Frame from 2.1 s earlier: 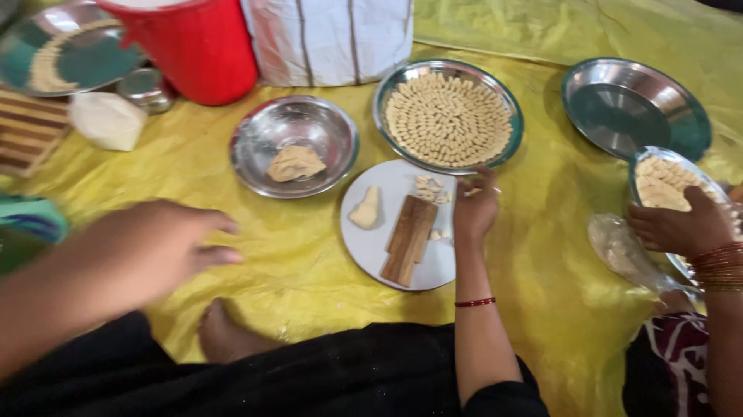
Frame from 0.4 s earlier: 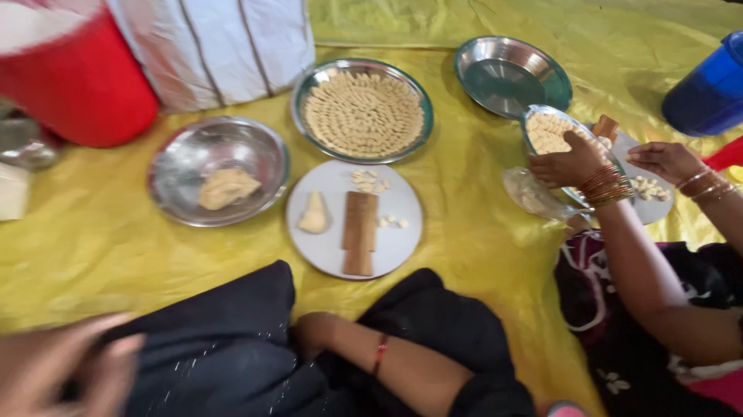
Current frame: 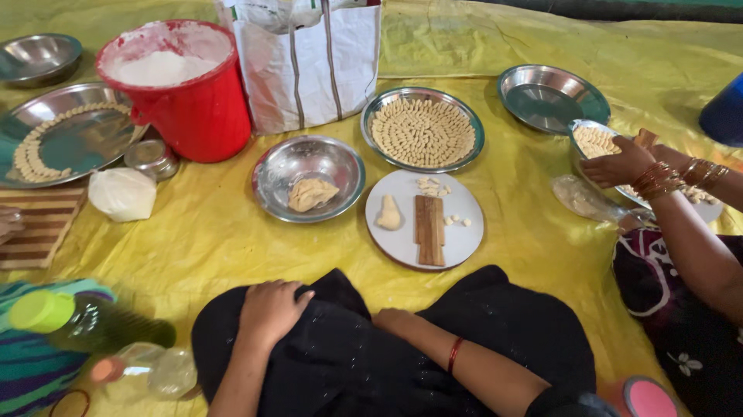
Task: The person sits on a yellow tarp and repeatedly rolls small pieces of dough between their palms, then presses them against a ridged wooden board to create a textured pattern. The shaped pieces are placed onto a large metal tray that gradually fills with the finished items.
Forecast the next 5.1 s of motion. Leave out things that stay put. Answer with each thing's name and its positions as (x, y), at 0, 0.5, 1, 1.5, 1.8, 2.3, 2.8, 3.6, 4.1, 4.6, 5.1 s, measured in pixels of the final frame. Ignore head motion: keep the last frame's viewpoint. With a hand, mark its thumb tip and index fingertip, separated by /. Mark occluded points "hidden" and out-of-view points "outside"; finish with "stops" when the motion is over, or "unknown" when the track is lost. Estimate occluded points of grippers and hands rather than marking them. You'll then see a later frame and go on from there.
small dough piece: (467, 222) (467, 222) (467, 222) (436, 217) hidden hidden hidden (382, 223) (423, 209) (415, 216) (416, 205)
left hand: (313, 293)/(299, 287) (319, 297)/(300, 305) (412, 218)/(404, 214) (386, 203)/(399, 204) (391, 204)/(415, 200) (380, 192)/(394, 177) (381, 202)/(423, 199) (355, 190)/(384, 186) (424, 251)/(415, 215) (411, 243)/(405, 220) (407, 241)/(404, 219)
right hand: (375, 330)/(374, 327) (390, 317)/(384, 311) (466, 210)/(465, 199) (434, 220)/(437, 211) (377, 215)/(372, 178) (365, 226)/(362, 187) (374, 219)/(372, 186) (386, 231)/(387, 219) (422, 217)/(429, 211) (415, 227)/(422, 219) (420, 212)/(427, 200)

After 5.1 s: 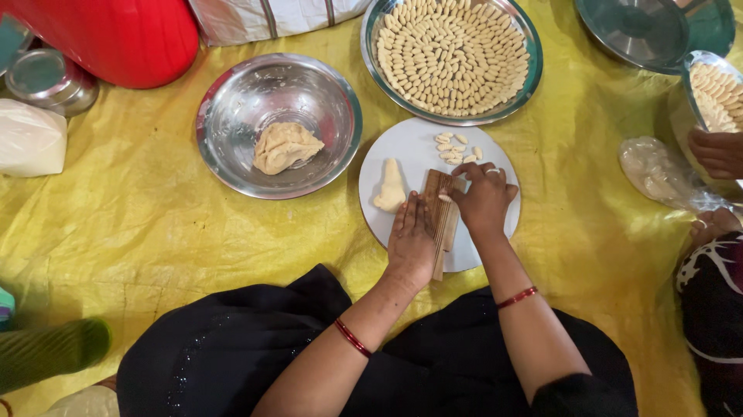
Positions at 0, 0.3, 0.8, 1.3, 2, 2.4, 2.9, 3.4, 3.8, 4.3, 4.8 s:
ridged wooden board: (439, 225) (439, 224) (439, 223) (446, 222) (466, 216) stops
small dough piece: (446, 198) (451, 190) (458, 169) stops
small dough piece: (484, 197) (484, 197) (484, 197) (484, 197) (475, 190) (472, 191) (460, 180) hidden hidden hidden hidden
left hand: (424, 234)/(422, 202) (422, 232)/(422, 200) (422, 234)/(425, 199) (435, 187)/(432, 175) (405, 173)/(422, 171) (407, 174)/(425, 172) (400, 173)/(422, 170) (400, 186)/(435, 159) (385, 186)/(426, 158) (398, 185)/(446, 168) (399, 201)/(466, 197)
right hand: (446, 192)/(458, 177) (454, 186)/(469, 170) (491, 203)/(489, 185) (483, 205)/(482, 190) (490, 202)/(477, 185) (472, 197)/(474, 187) (455, 188)/(459, 176) (379, 241)/(374, 179) (371, 240)/(370, 179) (389, 237)/(392, 168) (382, 269)/(373, 188)

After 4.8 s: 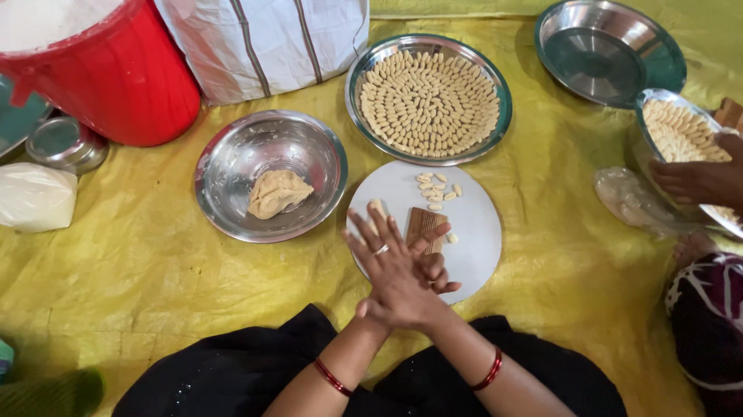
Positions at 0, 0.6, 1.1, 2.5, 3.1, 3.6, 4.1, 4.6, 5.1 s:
ridged wooden board: (425, 241) (425, 241) (419, 262) (423, 254) (415, 259) (428, 242) stops
small dough piece: hidden (383, 262) (446, 222) (455, 192) stops
small dough piece: (452, 237) (452, 237) (452, 237) (452, 237) (443, 225) hidden hidden hidden (398, 284)
left hand: (379, 236)/(442, 229) (347, 203)/(406, 189) (427, 248)/(419, 228) (424, 296)/(412, 281) (416, 224)/(425, 218) (385, 223)/(421, 209) (399, 234)/(443, 220) (403, 240)/(451, 249) (362, 225)/(406, 224)
right hand: (359, 303)/(350, 226) (398, 241)/(394, 218) (436, 228)/(443, 219) (446, 202)/(454, 191) (441, 234)/(447, 223) (365, 277)/(362, 218) (370, 276)/(364, 215) (343, 320)/(343, 239) (420, 294)/(394, 203)

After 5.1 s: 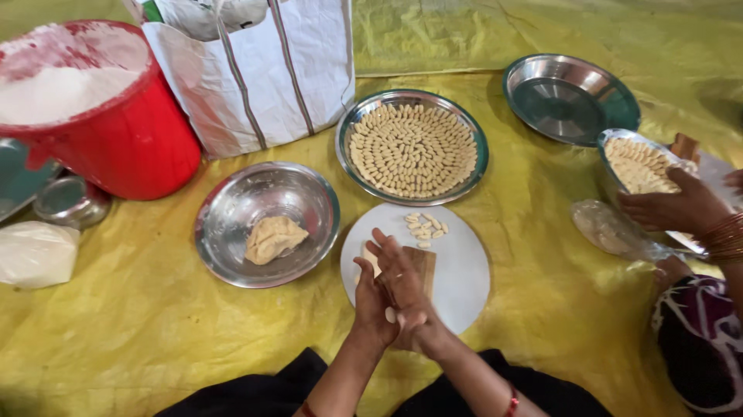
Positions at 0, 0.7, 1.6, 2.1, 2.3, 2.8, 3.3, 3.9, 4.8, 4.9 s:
small dough piece: (391, 315) (372, 304) (434, 269) (424, 275) (423, 277) (434, 257) (445, 253) (479, 186) (470, 174) (480, 168)
left hand: (357, 262)/(399, 260) (337, 243)/(397, 236) (422, 320)/(410, 279) (412, 323)/(409, 274) (412, 315)/(409, 268) (407, 307)/(409, 272) (412, 306)/(409, 277) (420, 289)/(423, 288) stops
right hand: (411, 321)/(386, 240) (369, 318)/(363, 292) (427, 272)/(435, 265) (420, 278)/(430, 272) (419, 277)/(428, 272) (434, 253)/(443, 243) (442, 257)/(450, 250) (477, 185)/(479, 186) (470, 176)/(475, 172) (479, 168)/(483, 166)

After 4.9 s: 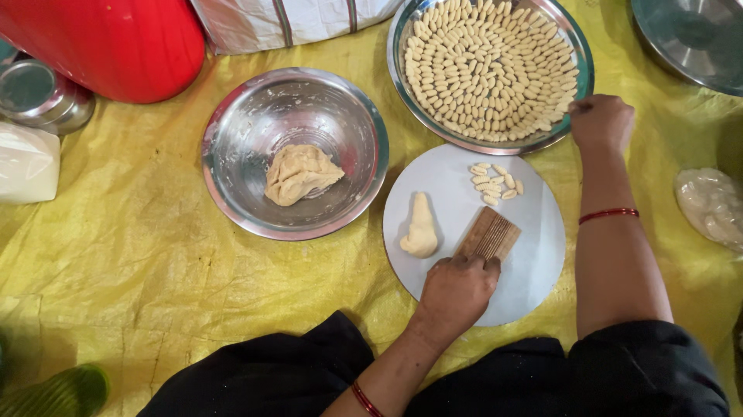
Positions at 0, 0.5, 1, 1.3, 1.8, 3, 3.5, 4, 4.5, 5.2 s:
small dough piece: (574, 107) hidden hidden hidden (571, 98) (563, 105) (557, 106) hidden hidden hidden
small dough piece: (519, 186) (519, 186) (519, 186) (519, 186) (519, 186) (519, 186) (519, 186) (519, 186) (535, 174) (564, 111)
right hand: (572, 107)/(577, 104) (552, 130)/(552, 132) (549, 130)/(555, 128) (579, 117)/(590, 105) (572, 100)/(578, 96) (571, 102)/(568, 101) (571, 103)/(565, 102) (523, 184)/(521, 169) (534, 179)/(541, 169) (569, 114)/(572, 107)

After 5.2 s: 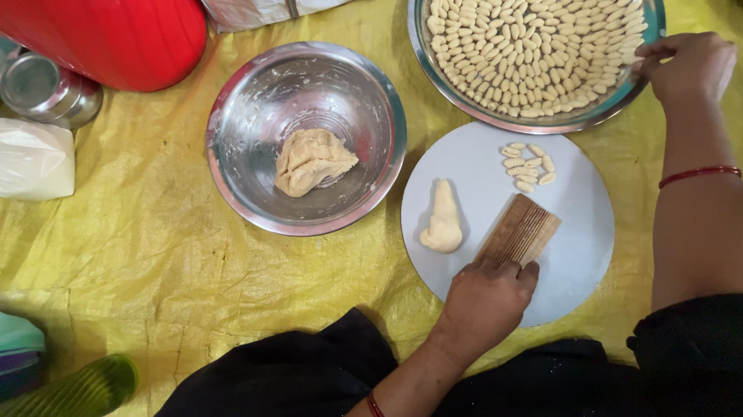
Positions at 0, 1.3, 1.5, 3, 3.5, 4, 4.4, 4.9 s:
small dough piece: (547, 178) (547, 178) (547, 178) (547, 178) (547, 178) (547, 178) (585, 152) (635, 77)
small dough piece: (548, 163) (548, 163) (548, 163) (630, 73) hidden hidden hidden hidden
left hand: (513, 287)/(526, 271) (516, 284)/(529, 267) (514, 283)/(523, 271) (519, 287)/(526, 277) (524, 280)/(528, 274) (529, 280)/(536, 264) (530, 281)/(535, 265) (512, 286)/(524, 272)
right hand: (644, 66)/(649, 57) (620, 79)/(607, 64) (623, 75)/(608, 60) (636, 72)/(634, 72) (594, 132)/(599, 118) (566, 170)/(575, 152) (586, 154)/(590, 145) (641, 75)/(643, 72)

